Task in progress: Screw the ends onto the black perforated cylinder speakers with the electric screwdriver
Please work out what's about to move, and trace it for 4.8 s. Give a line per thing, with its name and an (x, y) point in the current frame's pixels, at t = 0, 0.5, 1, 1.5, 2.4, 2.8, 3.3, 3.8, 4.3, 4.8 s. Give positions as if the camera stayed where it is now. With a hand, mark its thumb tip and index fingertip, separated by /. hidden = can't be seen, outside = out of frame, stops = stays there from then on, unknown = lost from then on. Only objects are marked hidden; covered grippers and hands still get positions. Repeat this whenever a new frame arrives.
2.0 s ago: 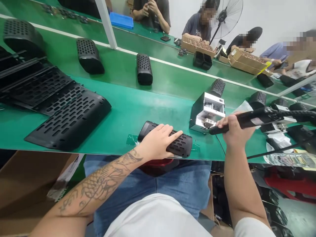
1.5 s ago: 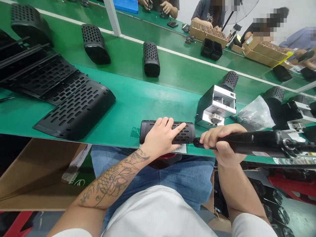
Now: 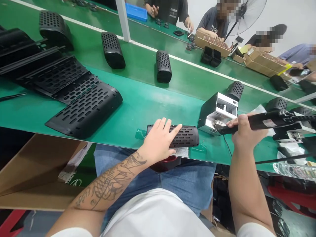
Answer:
black electric screwdriver: (254, 122) (232, 148) (213, 148) (208, 150) (243, 145) (184, 146) (171, 150) (175, 147) (261, 118) (264, 144)
black perforated cylinder speaker: (173, 136) (171, 138) (169, 137) (172, 138) (172, 138) (163, 140) (158, 142) (160, 143) (200, 84) (209, 78)
left hand: (175, 149)/(180, 125) (172, 148)/(176, 125) (173, 147)/(177, 125) (174, 147)/(176, 125) (160, 151)/(159, 121) (163, 152)/(162, 124) (164, 152)/(165, 125) (163, 153)/(164, 125) (189, 102)/(177, 85) (205, 90)/(196, 78)
right hand: (241, 112)/(243, 120) (199, 155)/(203, 147) (177, 155)/(188, 151) (176, 159)/(184, 148) (242, 140)/(238, 133) (158, 162)/(166, 141) (140, 164)/(156, 154) (140, 169)/(155, 154) (251, 107)/(248, 114) (253, 138)/(249, 139)

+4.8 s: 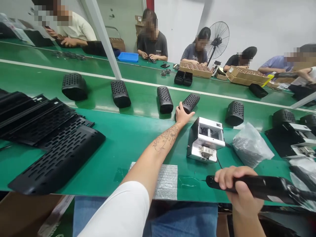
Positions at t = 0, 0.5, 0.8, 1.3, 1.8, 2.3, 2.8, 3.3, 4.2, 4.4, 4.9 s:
black electric screwdriver: (252, 187) (255, 204) (264, 230) (217, 213) (211, 211) (217, 209) (239, 156) outside (175, 219) (174, 215) (236, 155)
black perforated cylinder speaker: (188, 105) (187, 117) stops
black perforated cylinder speaker: (164, 99) (160, 97) (152, 143) (157, 175) (157, 176) (156, 177) (158, 174) (160, 175) (159, 175) (158, 176) (162, 174)
left hand: (192, 112)/(182, 102) (165, 106)/(152, 98) (133, 160)/(136, 134) (130, 197)/(142, 163) (131, 197)/(142, 163) (134, 197)/(140, 162) (139, 194)/(142, 161) (142, 196)/(143, 161) (142, 197)/(144, 162) (142, 197)/(142, 162) (144, 195)/(142, 163)
right hand: (237, 179)/(234, 178) (241, 197)/(233, 192) (259, 236)/(241, 214) (194, 212)/(199, 196) (181, 214)/(190, 206) (199, 213)/(199, 194) (222, 146)/(228, 149) outside/(169, 217) outside/(155, 216) (140, 236)/(156, 212) (222, 144)/(227, 147)

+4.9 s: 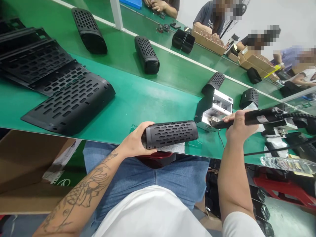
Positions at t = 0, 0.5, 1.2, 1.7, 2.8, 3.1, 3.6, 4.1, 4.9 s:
black electric screwdriver: (247, 119) (250, 123) (183, 147) (176, 150) (255, 122) (267, 151) (241, 144) (237, 143) (258, 130)
left hand: (155, 148)/(153, 124) (157, 149)/(156, 123) (160, 151)/(159, 123) (161, 150)/(159, 124) (177, 154)/(192, 142) (178, 144)/(183, 122) (179, 145)/(185, 123) (181, 144)/(185, 122) (168, 145)/(174, 121)
right hand: (241, 108)/(238, 115) (247, 110)/(242, 119) (161, 163)/(166, 147) (144, 164)/(159, 153) (247, 113)/(243, 119) (271, 156)/(250, 143) (214, 146)/(215, 142) (207, 147)/(211, 144) (250, 124)/(245, 124)

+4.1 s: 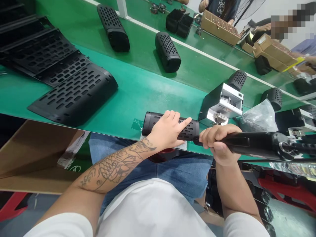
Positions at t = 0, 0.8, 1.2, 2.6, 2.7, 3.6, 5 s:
black electric screwdriver: (247, 144) (273, 130) (242, 144) (269, 114) (262, 116) (266, 123) (204, 148)
left hand: (183, 140)/(188, 118) (169, 140)/(178, 116) (172, 141)/(179, 117) (174, 139)/(180, 118) (174, 138)/(179, 120) (159, 140)/(158, 115) (162, 143)/(161, 117)
right hand: (211, 146)/(216, 143) (264, 123)/(257, 122) (207, 154)/(204, 140) (257, 99)/(253, 108) (255, 100)/(252, 110) (267, 110)/(255, 117) (159, 162)/(171, 144)

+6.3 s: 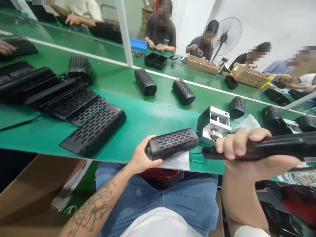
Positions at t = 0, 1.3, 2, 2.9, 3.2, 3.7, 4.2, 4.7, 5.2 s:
black electric screwdriver: (259, 149) (268, 139) (266, 164) (232, 163) (221, 162) (247, 140) (252, 143) (213, 159) (207, 158)
black perforated cylinder speaker: (173, 144) (215, 103) stops
black perforated cylinder speaker: (184, 92) (188, 88) (189, 152) (167, 148) (164, 148) (171, 146) (170, 149) (161, 157) (156, 156)
left hand: (161, 158)/(156, 135) (198, 97)/(183, 86) (143, 165)/(170, 153) (151, 166)/(174, 155) (153, 166)/(176, 155) (156, 165)/(176, 153) (158, 166)/(162, 138) (162, 167)/(162, 140) (163, 166)/(162, 142)
right hand: (295, 167)/(248, 143) (270, 144)/(251, 134) outside/(259, 155) unknown

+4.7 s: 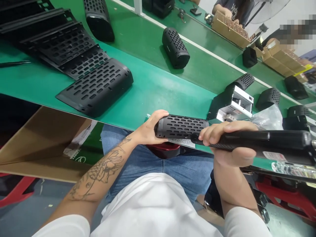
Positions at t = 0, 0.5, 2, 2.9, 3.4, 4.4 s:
black electric screwdriver: (254, 142) (240, 140) (251, 155) (215, 137) (283, 112) (274, 140)
left hand: (166, 140)/(170, 114) (167, 140)/(170, 116) (174, 139)/(174, 115) (174, 139)/(175, 115) (179, 160)/(180, 149) (188, 136)/(194, 114)
right hand: (253, 157)/(224, 134) (220, 148)/(210, 137) (237, 175)/(213, 143) (178, 149)/(181, 138) (277, 98)/(268, 106) (262, 141)/(248, 133)

